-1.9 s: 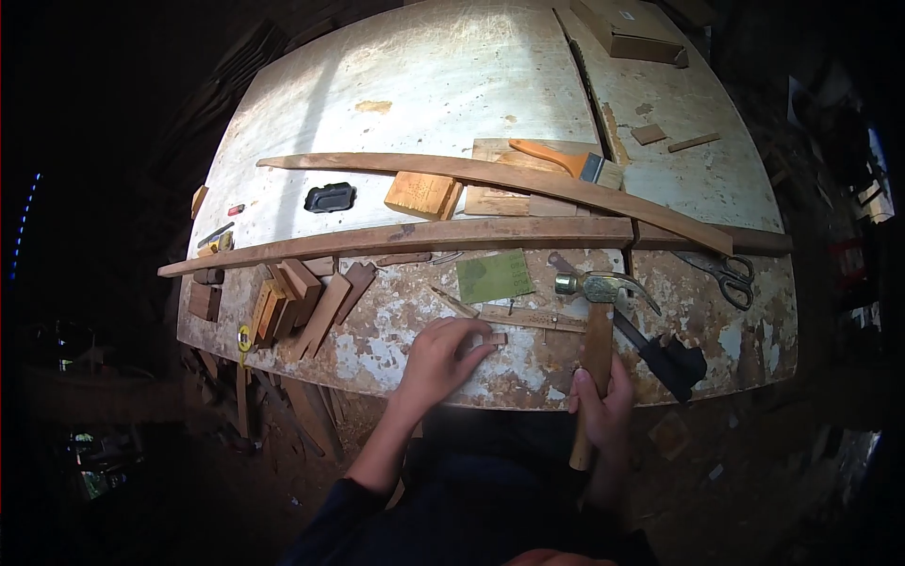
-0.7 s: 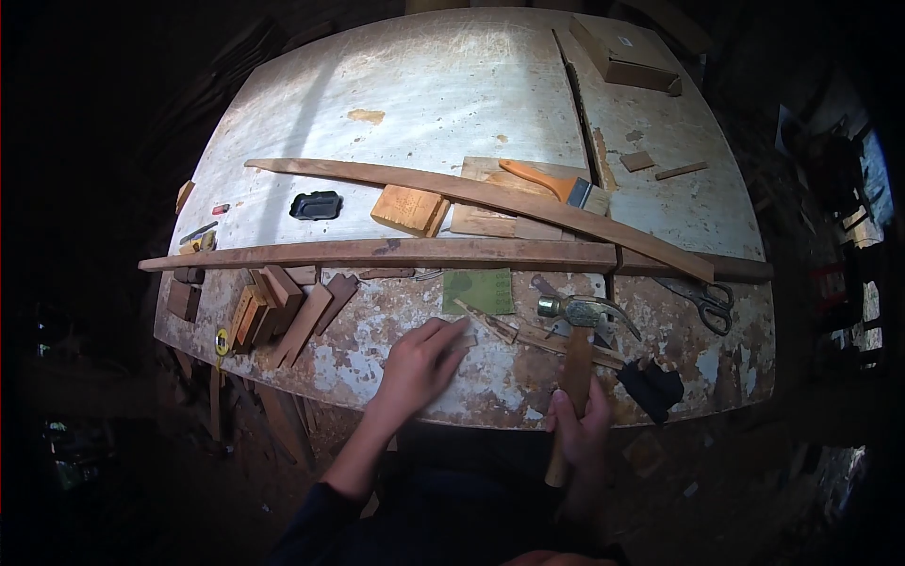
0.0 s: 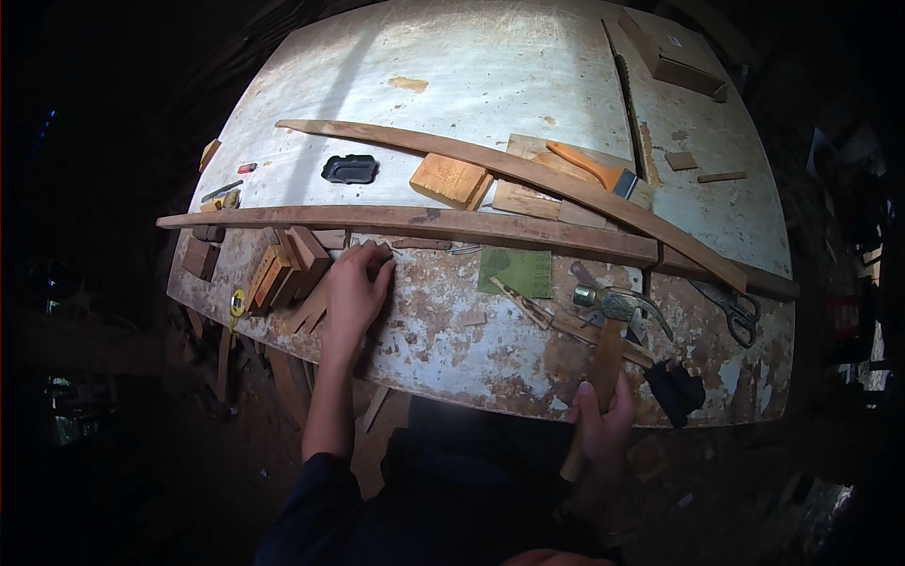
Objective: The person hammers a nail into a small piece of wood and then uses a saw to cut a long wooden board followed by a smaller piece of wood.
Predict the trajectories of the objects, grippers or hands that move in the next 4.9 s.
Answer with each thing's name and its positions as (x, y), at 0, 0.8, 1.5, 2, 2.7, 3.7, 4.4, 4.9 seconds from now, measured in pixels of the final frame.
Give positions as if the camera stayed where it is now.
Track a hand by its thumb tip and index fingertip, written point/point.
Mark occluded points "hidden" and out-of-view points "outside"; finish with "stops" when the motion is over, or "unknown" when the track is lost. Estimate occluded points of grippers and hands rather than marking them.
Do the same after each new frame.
claw hammer with wooden handle: (605, 365) (604, 362) (604, 361) (606, 361) (608, 362) (606, 361) (604, 364) (570, 374)
small metal nail: hidden hidden hidden (398, 276) (469, 316) hidden hidden hidden
left hand: (389, 262)/(384, 256) (398, 255)/(394, 247) (403, 255)/(395, 246) (410, 278)/(400, 273) (464, 319)/(466, 310) (473, 326)/(480, 317) (486, 329)/(493, 318) (485, 327)/(486, 293)
right hand: (583, 385)/(590, 359) (578, 387)/(586, 372) (581, 385)/(587, 366) (582, 386)/(590, 362) (585, 385)/(594, 360) (579, 385)/(587, 372) (579, 388)/(586, 373) (548, 404)/(553, 374)

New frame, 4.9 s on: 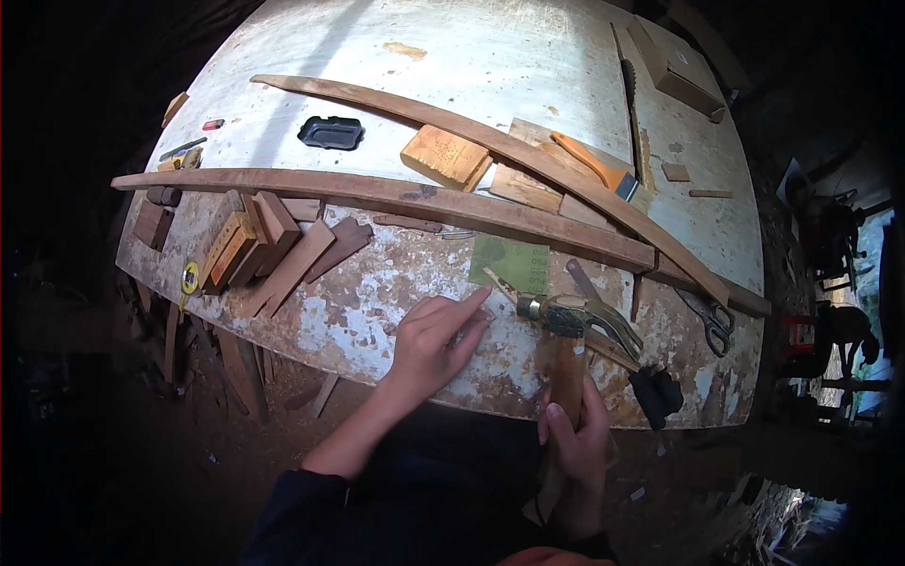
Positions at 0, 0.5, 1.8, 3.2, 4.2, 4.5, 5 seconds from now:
claw hammer with wooden handle: (568, 376) (534, 383) (553, 381) (556, 404) (541, 358) stops
left hand: (479, 322)/(488, 287) (475, 323)/(480, 273) (474, 331)/(475, 279) (471, 334)/(465, 281) (497, 332)/(489, 318) (495, 323)/(497, 312) (486, 335)/(502, 324)
right hand: (545, 408)/(550, 376) (522, 434)/(536, 382) (535, 427)/(551, 375) (526, 439)/(547, 387) (527, 386)/(545, 341) stops

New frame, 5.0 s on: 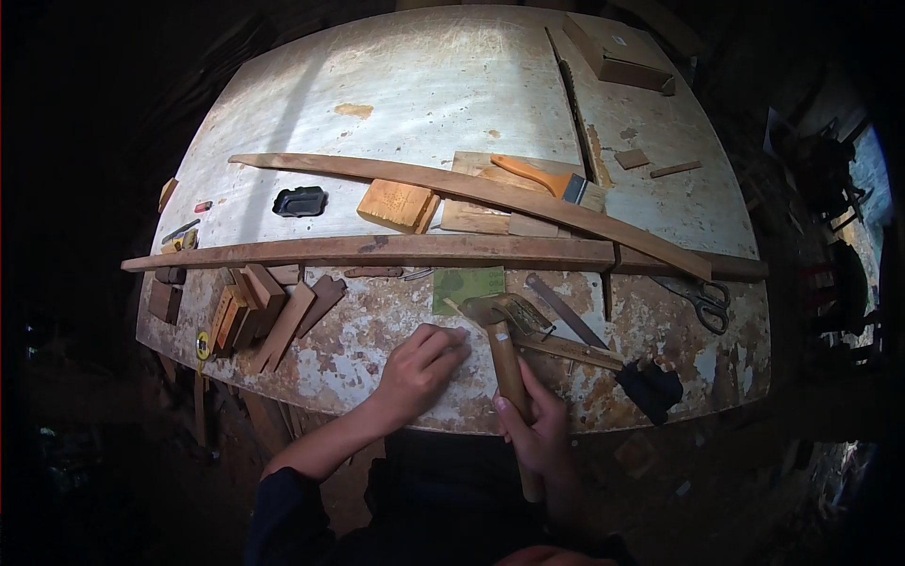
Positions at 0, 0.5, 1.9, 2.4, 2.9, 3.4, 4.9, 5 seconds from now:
claw hammer with wooden handle: (508, 372) (508, 371) (520, 406) (494, 403) (492, 406) (495, 406) (509, 400) (519, 427)
left hand: (454, 361)/(463, 348) (456, 349)/(457, 320) (439, 356)/(424, 306) stops
right hand: (498, 404)/(511, 362) (499, 404)/(512, 360) (504, 447)/(517, 395) (492, 446)/(503, 406) (485, 454)/(505, 394) (487, 448)/(496, 392) (499, 443)/(512, 398) (494, 462)/(499, 430)

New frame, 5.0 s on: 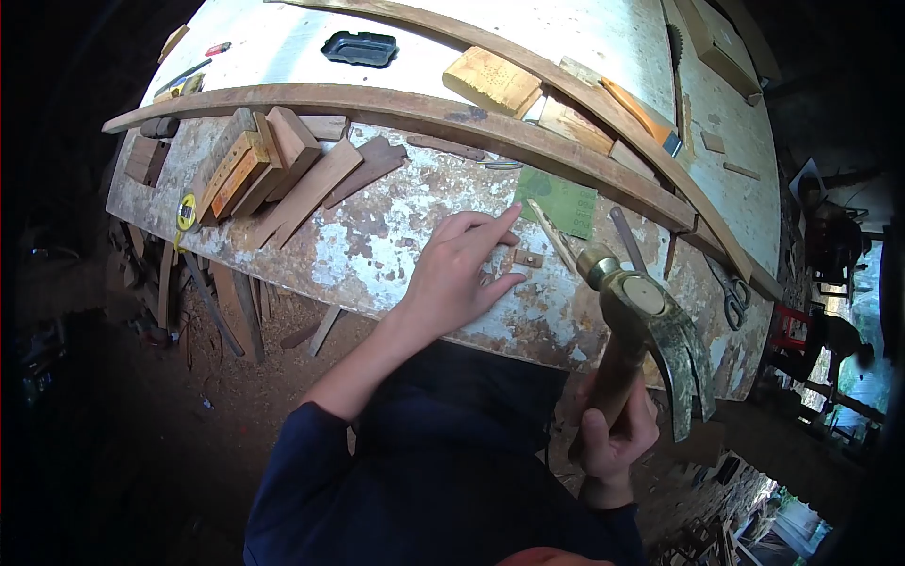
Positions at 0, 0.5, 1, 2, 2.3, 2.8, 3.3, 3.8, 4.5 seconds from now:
claw hammer with wooden handle: (618, 371) (579, 333) (605, 311) (610, 313) (613, 310) (621, 312) (652, 324) stops
wooden strip with protruding nails: (630, 296) (630, 296) (630, 296) (630, 296) (630, 296) (630, 296) (622, 290) (594, 241) (602, 220)
left hand: (514, 277)/(519, 201) (503, 291)/(504, 232) (525, 266)/(524, 251) (514, 269)/(523, 249) (468, 215)/(470, 187) (545, 230)/(551, 204) (601, 287)/(622, 266) (597, 243)/(613, 192) (616, 238)/(642, 162)
right hand: (584, 405)/(592, 370) (569, 371)/(586, 321) (597, 339)/(617, 297) (609, 339)/(629, 298) (611, 340)/(630, 296) (618, 344)/(639, 303) (662, 344)/(665, 306) stops

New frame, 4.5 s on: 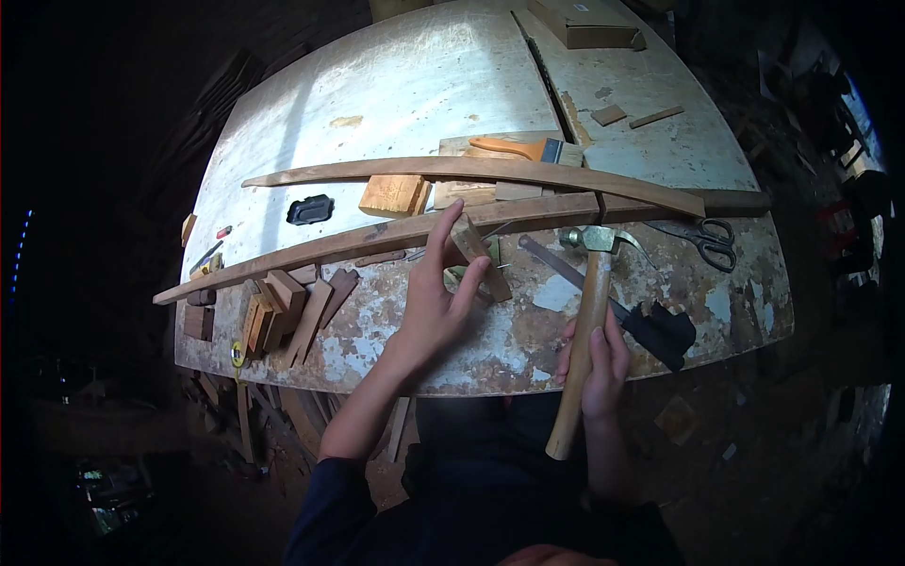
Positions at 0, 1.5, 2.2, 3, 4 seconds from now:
claw hammer with wooden handle: (590, 317) (723, 284) (701, 279) (635, 279) (635, 279)
wooden strip with protruding nails: (478, 258) (345, 303) (342, 305) stops
long tapered wooden board: (481, 168) (481, 168) (481, 168) (455, 163) (404, 278)
left hand: (485, 266)/(457, 201) (355, 311)/(331, 275) (338, 314)/(315, 287) (340, 338)/(318, 312) (415, 351)/(412, 328)
right hand: (597, 328)/(597, 292) (718, 293)/(735, 259) (718, 267)/(732, 224) (682, 216)/(678, 184) (566, 412)/(578, 372)

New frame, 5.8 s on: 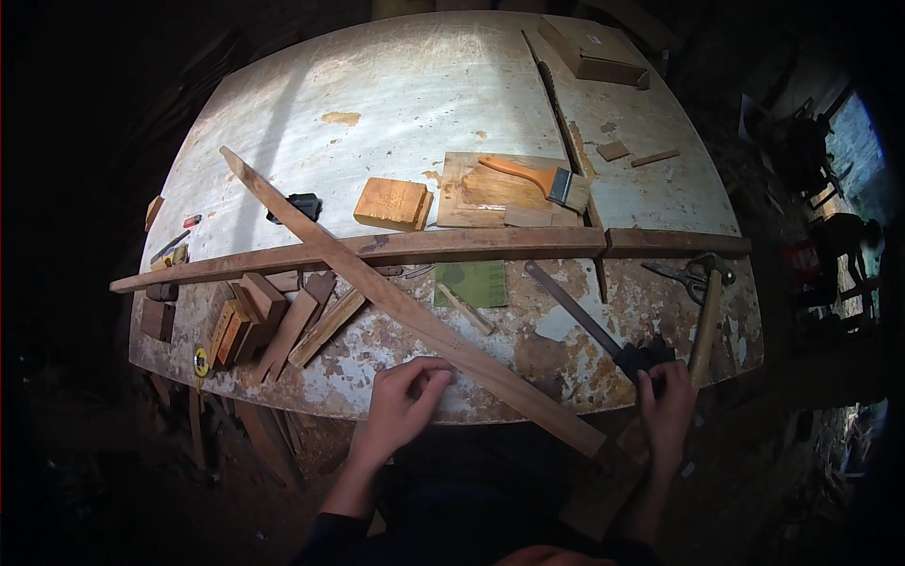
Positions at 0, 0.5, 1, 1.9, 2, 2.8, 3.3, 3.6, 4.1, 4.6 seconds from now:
small flat piece of wood: hidden hidden hidden hidden hidden (426, 375) (407, 359) hidden hidden hidden
saw blade with black cloth handle: (602, 335) (601, 336) (599, 334) (597, 334) (597, 334) (594, 336) (589, 282) (597, 252) (639, 264) (632, 274)
left hand: (445, 375)/(446, 366) (440, 373)/(442, 363) (440, 373)/(443, 366) (429, 372)/(435, 366) (428, 372)/(434, 366) (412, 371)/(422, 366) (394, 350)/(407, 340) (513, 357)/(510, 323) (592, 347)/(590, 338) (593, 334)/(580, 326)
right hand: (644, 377)/(656, 375) (660, 369)/(668, 361) (628, 394)/(639, 391) (639, 386)/(651, 373) (640, 384)/(651, 373) (635, 387)/(648, 379) (641, 361)/(644, 350) (596, 346)/(592, 332) (620, 341)/(615, 318) (631, 342)/(613, 317)

